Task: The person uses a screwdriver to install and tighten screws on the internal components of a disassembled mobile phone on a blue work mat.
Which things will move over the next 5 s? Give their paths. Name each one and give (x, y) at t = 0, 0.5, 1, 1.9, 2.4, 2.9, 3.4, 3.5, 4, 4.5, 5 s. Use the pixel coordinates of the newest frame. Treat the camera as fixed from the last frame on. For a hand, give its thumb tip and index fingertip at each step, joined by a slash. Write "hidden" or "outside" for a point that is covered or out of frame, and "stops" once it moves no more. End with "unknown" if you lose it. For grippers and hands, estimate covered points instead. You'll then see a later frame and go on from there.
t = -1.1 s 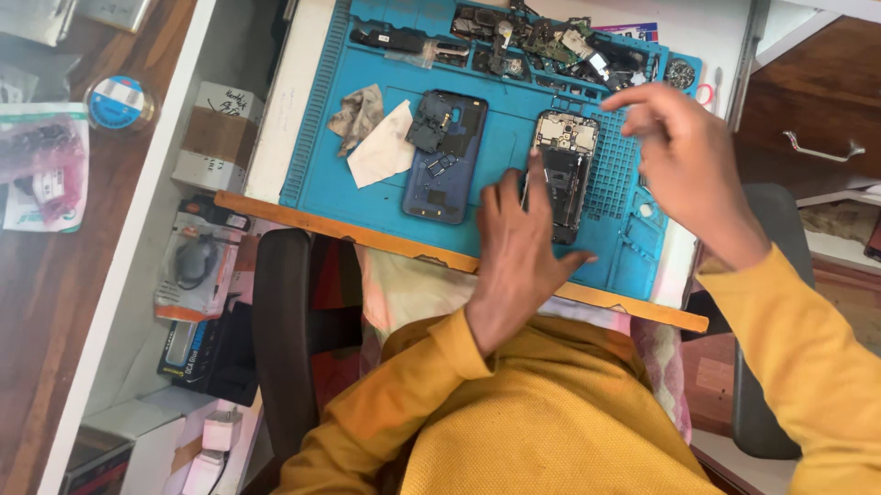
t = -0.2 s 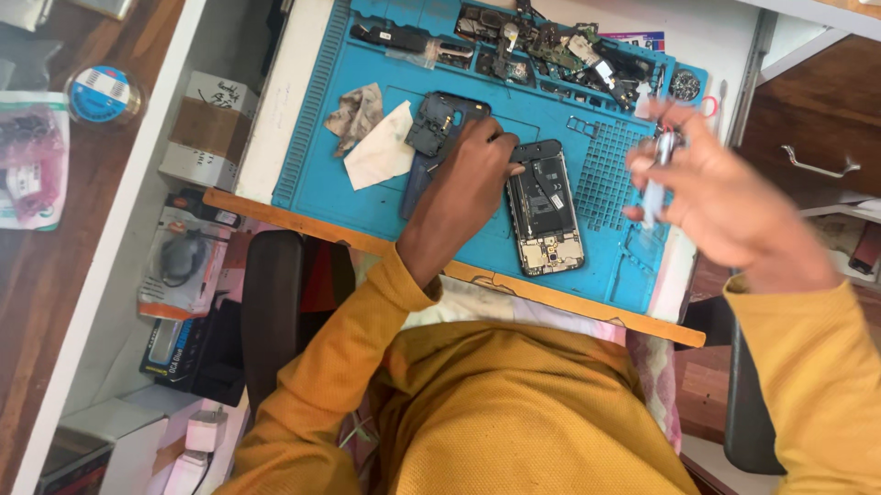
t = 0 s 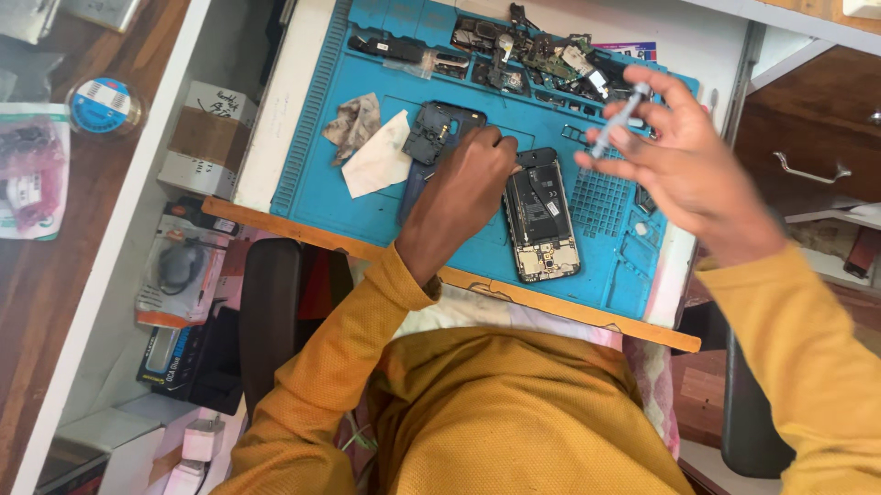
silver-blue precision screwdriver: (615, 124) (601, 111) (583, 118) (580, 131) (568, 131) (569, 128) (576, 121) (574, 129) (568, 137) (578, 131) (573, 131)
left hand: (513, 169)/(503, 166) (517, 176)/(513, 147) (503, 177)/(512, 151) (529, 157)/(515, 149) (530, 157)/(525, 145) stops
right hand: (617, 140)/(632, 72) (585, 122)/(624, 60) (558, 132)/(578, 74) (604, 121)/(578, 89) (583, 133)/(558, 109) (574, 130)/(562, 85) (585, 126)/(576, 74) (622, 130)/(579, 75) (602, 137)/(570, 95) (588, 137)/(582, 86) (619, 135)/(573, 86)

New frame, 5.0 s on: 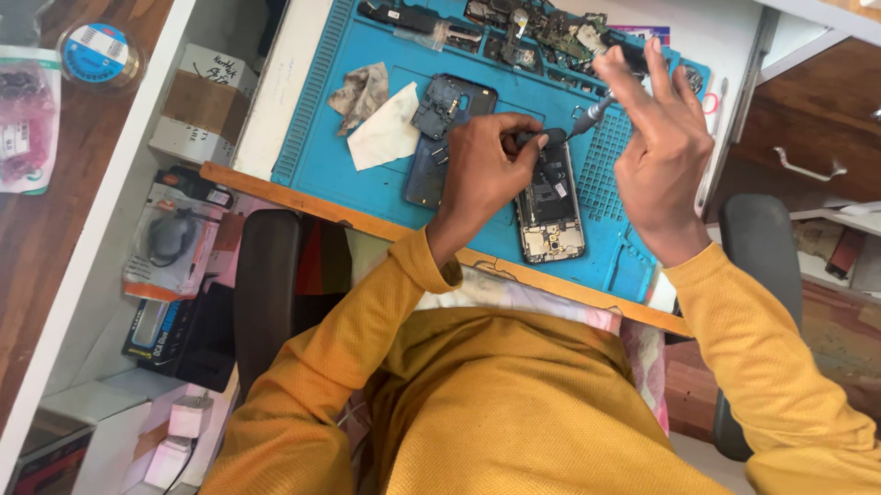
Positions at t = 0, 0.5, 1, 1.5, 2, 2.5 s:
silver-blue precision screwdriver: (596, 110) (599, 110) (595, 112) (579, 108) (588, 111) (575, 113)
right hand: (643, 117)/(601, 61) (645, 110)/(618, 62) (572, 115)/(590, 107) (555, 121)/(603, 129) (565, 124)/(592, 111) (563, 137)/(594, 110)

